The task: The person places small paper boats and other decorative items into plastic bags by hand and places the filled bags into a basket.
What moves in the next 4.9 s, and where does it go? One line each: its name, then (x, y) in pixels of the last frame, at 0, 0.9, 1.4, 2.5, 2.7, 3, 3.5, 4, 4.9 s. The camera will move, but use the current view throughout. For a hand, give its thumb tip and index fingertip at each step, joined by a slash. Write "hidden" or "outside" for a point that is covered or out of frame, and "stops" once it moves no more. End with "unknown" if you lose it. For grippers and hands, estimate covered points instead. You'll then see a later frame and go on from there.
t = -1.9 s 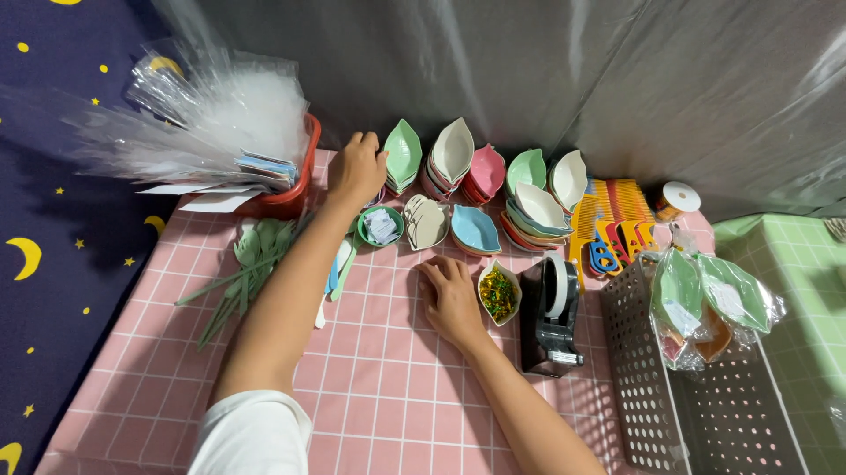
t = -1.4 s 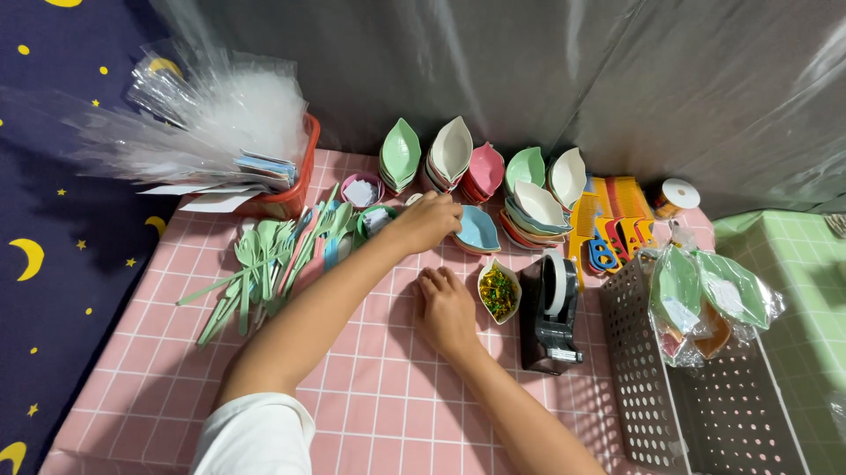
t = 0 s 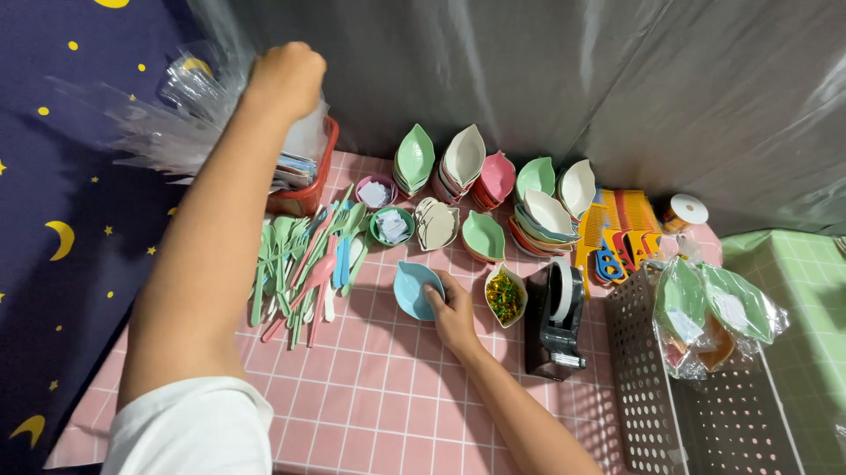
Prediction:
blue leaf-shaped dish: (418, 290) (412, 292) (439, 275) (442, 274) (448, 274) (454, 270) (449, 270) stops
clear plastic bag: hidden hidden (369, 143) (416, 293) (421, 308) (420, 299) (421, 314) (424, 322) (416, 322)
left hand: (298, 80)/(308, 79) (273, 98)/(283, 103) (353, 114)/(356, 121) (408, 269)/(413, 253) (416, 270)/(407, 258) (406, 265)/(406, 253) (419, 273)/(413, 266) (421, 277)/(426, 274) (412, 265)/(395, 279)
right hand: (428, 287)/(423, 275) (423, 289)/(416, 277) (446, 287)/(443, 266) (431, 268)/(432, 269) (442, 269)/(440, 271) (464, 263)/(452, 261) (440, 273)/(442, 267) (439, 268)/(438, 268) (441, 272)/(442, 278)

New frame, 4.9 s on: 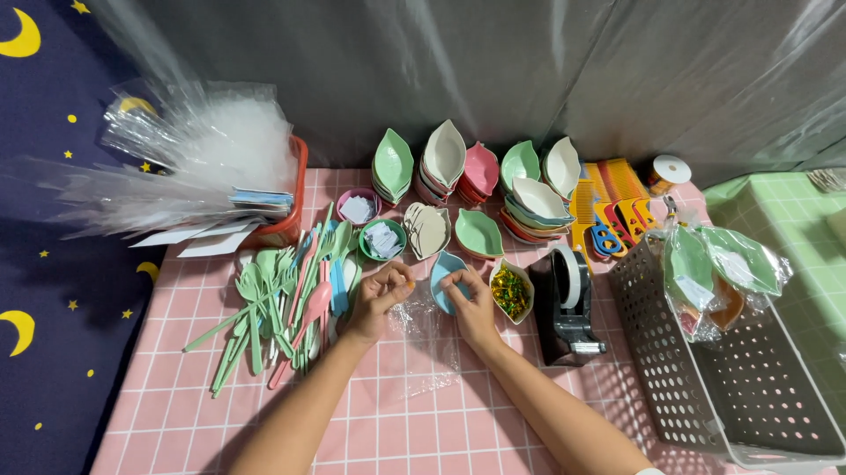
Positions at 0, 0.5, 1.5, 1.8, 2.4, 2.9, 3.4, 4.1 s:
left hand: (412, 282)/(397, 299) (411, 277)/(393, 299) (416, 283)/(400, 301) (418, 281)/(412, 296) (429, 293)/(426, 307) (437, 301)/(436, 311) (433, 295)/(428, 297) (426, 285)/(418, 288)
right hand: (441, 281)/(443, 286) (447, 277)/(440, 278) (431, 292)/(438, 300) (440, 285)/(448, 299) (447, 278)/(441, 267) (447, 295)/(439, 264) (447, 290)/(443, 254) (452, 283)/(471, 243)

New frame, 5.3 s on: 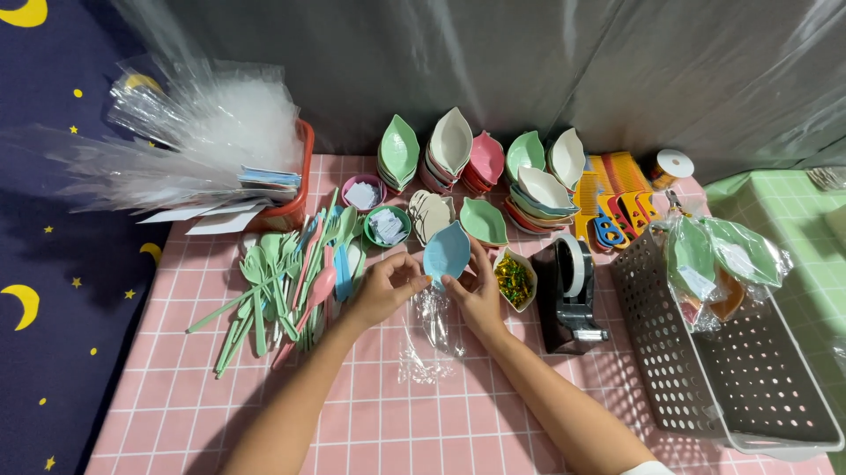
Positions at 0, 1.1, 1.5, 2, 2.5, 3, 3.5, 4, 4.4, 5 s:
blue leaf-shaped dish: (447, 255) (456, 254) (465, 253) (458, 258) (481, 272) (483, 283) (475, 274) (458, 284) (443, 275) (444, 271)
clear plastic bag: (428, 330) (429, 333) (426, 329) (440, 334) (451, 344) (439, 356) (450, 353) (429, 340) (421, 324) (422, 315)
left hand: (434, 277)/(422, 279) (423, 274)/(426, 278) (428, 275)/(428, 281) (432, 281)/(432, 286) (451, 302)/(454, 307) (450, 306)/(451, 301) (452, 312)/(454, 309) (440, 292)/(435, 287) (427, 275)/(419, 269) (427, 280)/(433, 277)
right hand: (445, 276)/(472, 231) (461, 267)/(476, 238) (471, 261)/(487, 233) (485, 263)/(484, 244) (493, 252)/(488, 235) (485, 255)/(477, 247) (489, 254)/(486, 235) (466, 260)/(461, 239) (453, 282)/(457, 240) (457, 276)/(463, 240)

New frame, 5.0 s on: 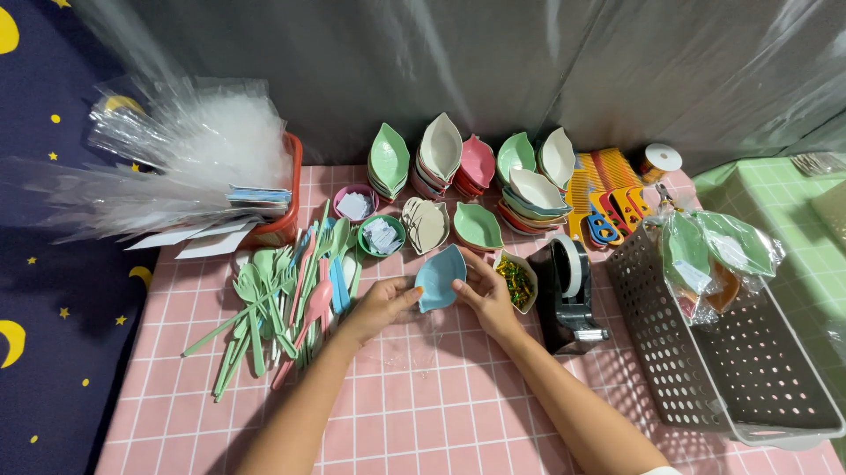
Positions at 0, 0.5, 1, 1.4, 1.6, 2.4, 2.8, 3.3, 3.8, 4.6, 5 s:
blue leaf-shaped dish: (440, 278) (440, 279) (434, 285) (424, 277) (418, 278) (431, 318) (428, 369) (428, 366) (429, 366) (430, 357) (444, 313)
clear plastic bag: (420, 323) (423, 321) (423, 316) (419, 312) (419, 312) (412, 348) (405, 379) (403, 377) (405, 377) (406, 374) (430, 342)
small white paper label: hidden hidden hidden hidden hidden hidden hidden hidden (382, 233) (445, 259) (480, 264)
left hand: (424, 289)/(430, 285) (425, 285)/(433, 280) (423, 278)/(431, 272) (410, 271)/(413, 263) (409, 274)/(408, 264) (423, 304)/(435, 298) (428, 351)/(443, 351) (427, 349)/(447, 347) (429, 347)/(449, 344) (430, 339)/(427, 351) (434, 306)/(447, 294)
right hand: (454, 282)/(458, 246) (464, 274)/(464, 241) (461, 271)/(450, 247) (508, 254)/(494, 245) (504, 255)/(493, 249) (486, 279)/(479, 269) (414, 247)/(411, 245) (396, 253)/(400, 251) (396, 242)/(393, 237) (458, 256)/(448, 247) (491, 270)/(494, 247)

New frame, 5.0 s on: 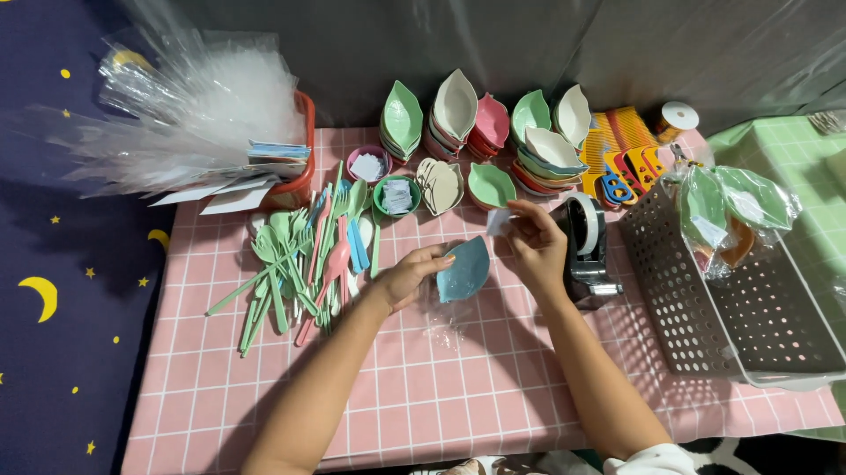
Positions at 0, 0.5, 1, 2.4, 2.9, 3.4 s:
blue leaf-shaped dish: (463, 270) (465, 264) (463, 261) (456, 276) (453, 286) (453, 284)
clear plastic bag: (449, 298) (460, 288) (461, 282) (453, 284) stops
small white paper label: (498, 222) (474, 240) (463, 252) (454, 274) (452, 288) (452, 284)
left hand: (454, 263)/(465, 252) (449, 252)/(456, 223) (449, 248)/(455, 218) (454, 241)/(469, 230) (457, 241)/(472, 228) (446, 241)/(459, 226)
right hand: (510, 227)/(513, 203) (481, 234)/(477, 231) (484, 237)/(472, 228) (469, 242)/(465, 240) (469, 245)/(466, 243) (479, 238)/(487, 221)

